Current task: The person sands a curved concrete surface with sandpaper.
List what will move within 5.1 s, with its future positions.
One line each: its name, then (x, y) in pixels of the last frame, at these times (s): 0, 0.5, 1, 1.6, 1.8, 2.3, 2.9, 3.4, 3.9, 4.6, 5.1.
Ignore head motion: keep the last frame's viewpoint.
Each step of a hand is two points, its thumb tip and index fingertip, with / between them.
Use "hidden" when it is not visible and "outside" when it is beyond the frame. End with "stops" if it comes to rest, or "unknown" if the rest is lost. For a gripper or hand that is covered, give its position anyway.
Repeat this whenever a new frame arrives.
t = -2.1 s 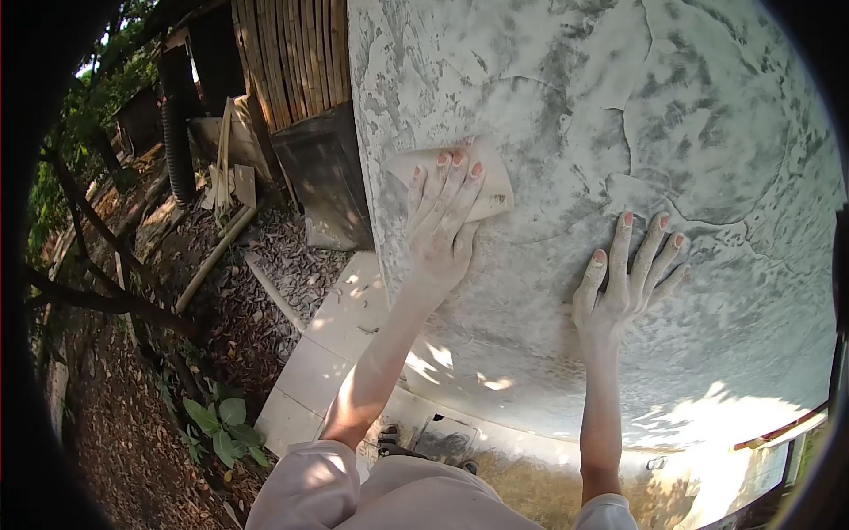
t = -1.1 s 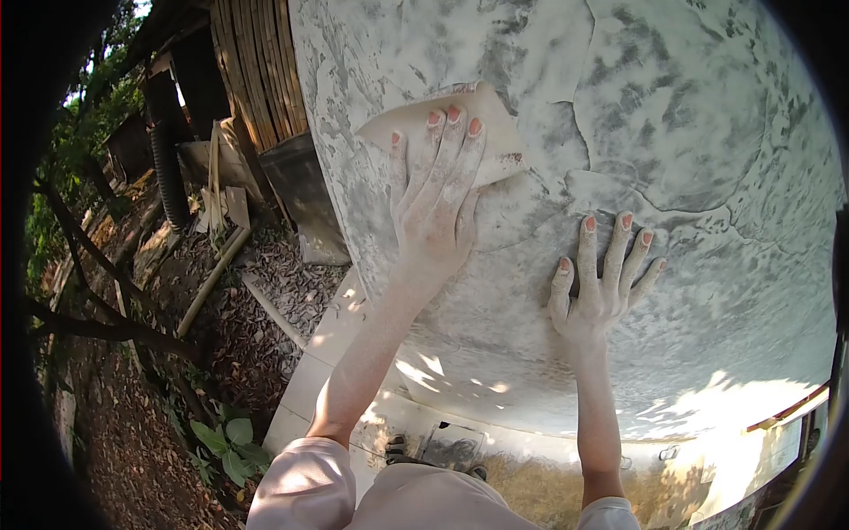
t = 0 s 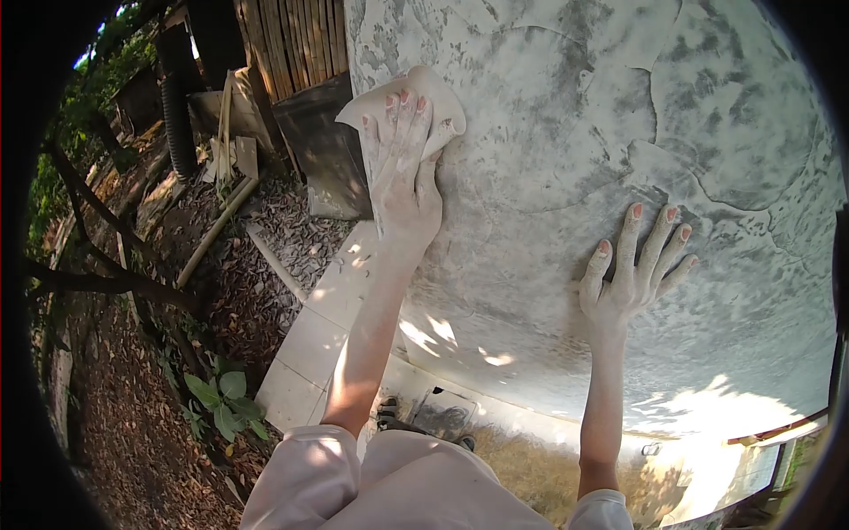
dusty folded sandpaper sheet: (405, 115) (385, 220) (405, 252) (420, 276) (407, 239) (424, 287) (429, 267) (411, 227) (411, 237) (429, 222) (468, 289)
left hand: (427, 149)/(429, 103) (407, 237)/(394, 210) (419, 265)/(407, 238) (438, 288)/(425, 262) (429, 254)/(411, 226) (439, 300)/(422, 276) (452, 285)/(437, 259) (445, 252)/(413, 218) (453, 258)/(413, 223) (477, 252)/(433, 209) (494, 308)/(474, 276)

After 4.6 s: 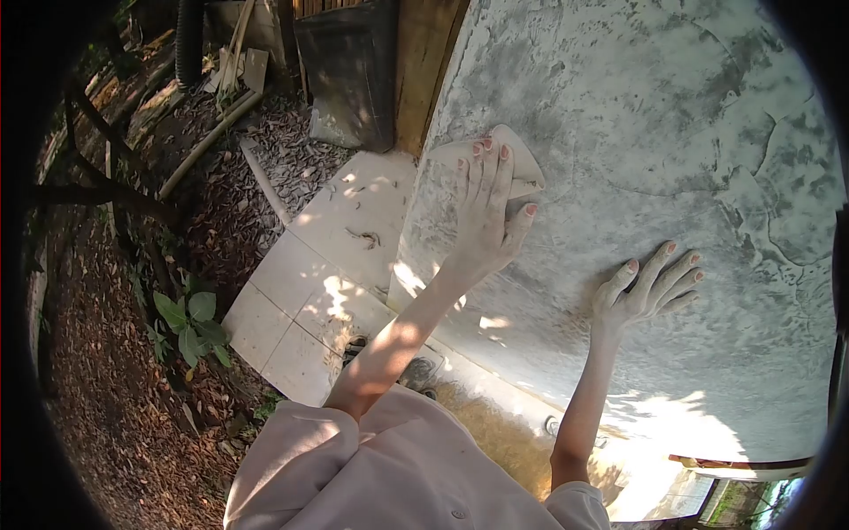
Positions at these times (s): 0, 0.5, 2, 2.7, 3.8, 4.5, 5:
dusty folded sandpaper sheet: (488, 163) (495, 244) (404, 205) (411, 235) (444, 258) (436, 252) (444, 262)
left hand: (532, 209)/(498, 151) (516, 270)/(506, 233) (433, 217)/(402, 198) (432, 244)/(424, 237) (460, 264)/(455, 255) (450, 268)/(450, 260) (460, 280)/(445, 268)
right hand: (635, 262)/(671, 239) (625, 269)/(655, 242) (610, 278)/(639, 251) (606, 275)/(635, 248) (594, 271)/(623, 244) (586, 270)/(616, 243) (585, 274)/(615, 247)

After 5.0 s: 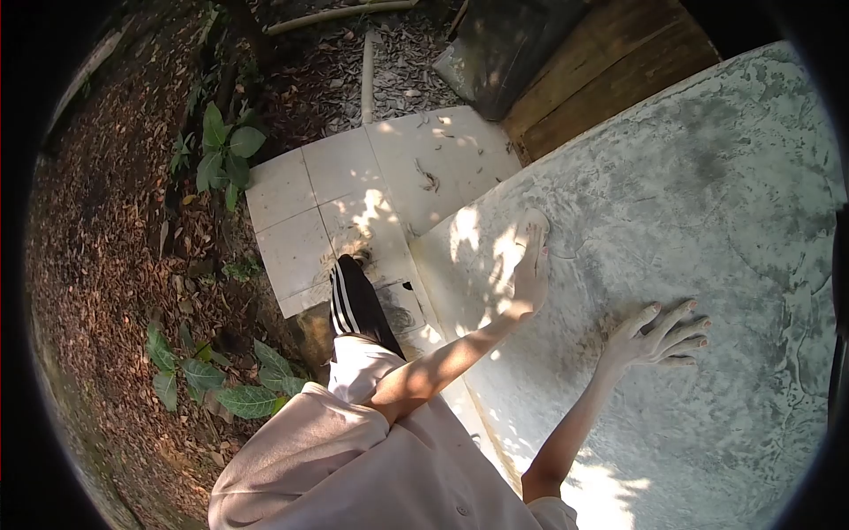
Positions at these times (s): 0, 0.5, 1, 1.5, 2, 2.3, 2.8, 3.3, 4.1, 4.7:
dusty folded sandpaper sheet: (531, 228) (523, 221) (508, 203) (501, 189) (497, 184) (541, 219) (540, 211) (532, 194) stops
left hand: (535, 252)/(527, 234) (536, 246)/(533, 236) (525, 226)/(523, 222) (518, 214)/(516, 211) (513, 212)/(508, 202) (548, 241)/(540, 221) (549, 232)/(541, 220) (535, 226)/(526, 213) (544, 223)/(538, 218) (545, 228)/(537, 222)

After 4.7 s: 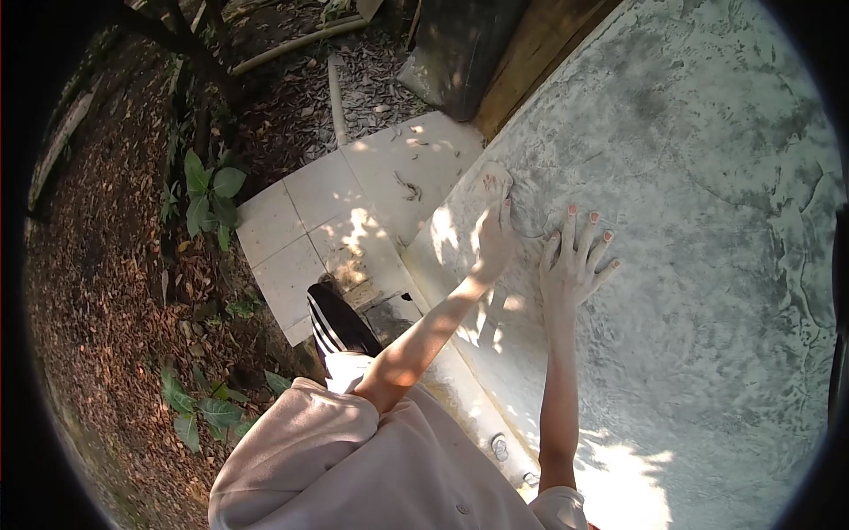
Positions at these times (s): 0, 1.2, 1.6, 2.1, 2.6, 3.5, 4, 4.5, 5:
dusty folded sandpaper sheet: (494, 184) (493, 186) (484, 159) (481, 151) (486, 158) (498, 183) (508, 193) (516, 208) (518, 215)
left hand: (509, 210)/(502, 207) (510, 215)/(500, 202) (508, 190)/(497, 183) (497, 171)/(492, 162) (505, 185)/(500, 182) (511, 206)/(502, 192) (520, 217)/(509, 192) (530, 232)/(522, 213) (526, 234)/(520, 213)

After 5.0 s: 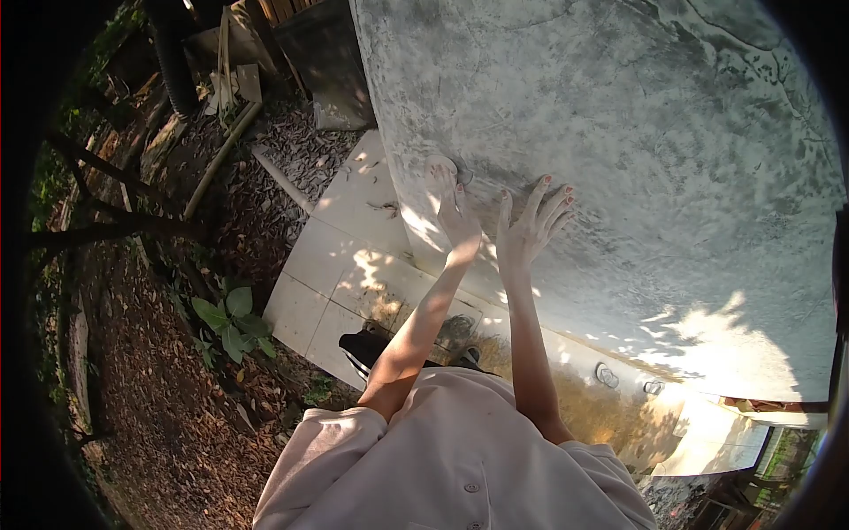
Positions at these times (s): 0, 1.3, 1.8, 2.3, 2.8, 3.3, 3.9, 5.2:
dusty folded sandpaper sheet: (440, 174) (390, 145) (404, 183) (414, 187) (413, 191) (408, 189) (398, 188) (401, 182)
left hand: (457, 184)/(444, 171) (413, 152)/(400, 144) (415, 182)/(418, 179) (426, 186)/(434, 186) (430, 182)/(443, 188) (417, 189)/(432, 197) (403, 189)/(418, 203) (414, 192)/(424, 199)

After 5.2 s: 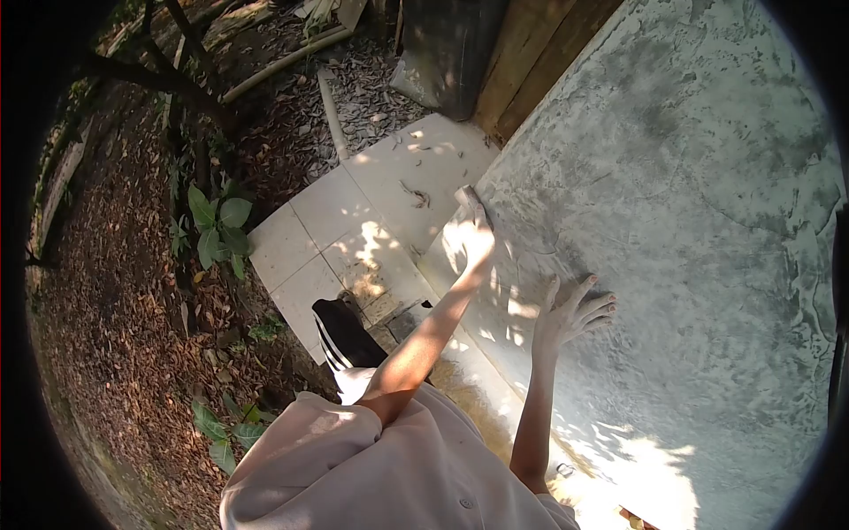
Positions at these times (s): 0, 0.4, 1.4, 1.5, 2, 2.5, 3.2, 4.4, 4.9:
dusty folded sandpaper sheet: (468, 201) (455, 213) (471, 186) (458, 204) (497, 226) (496, 229) (481, 217) (480, 200) (463, 210)
left hand: (476, 218)/(480, 228) (458, 208)/(465, 215) (479, 188)/(482, 201) (465, 196)/(469, 210) (500, 232)/(506, 247) (508, 233)/(512, 244) (488, 220)/(488, 233) (498, 224)/(494, 228) (471, 219)/(477, 226)

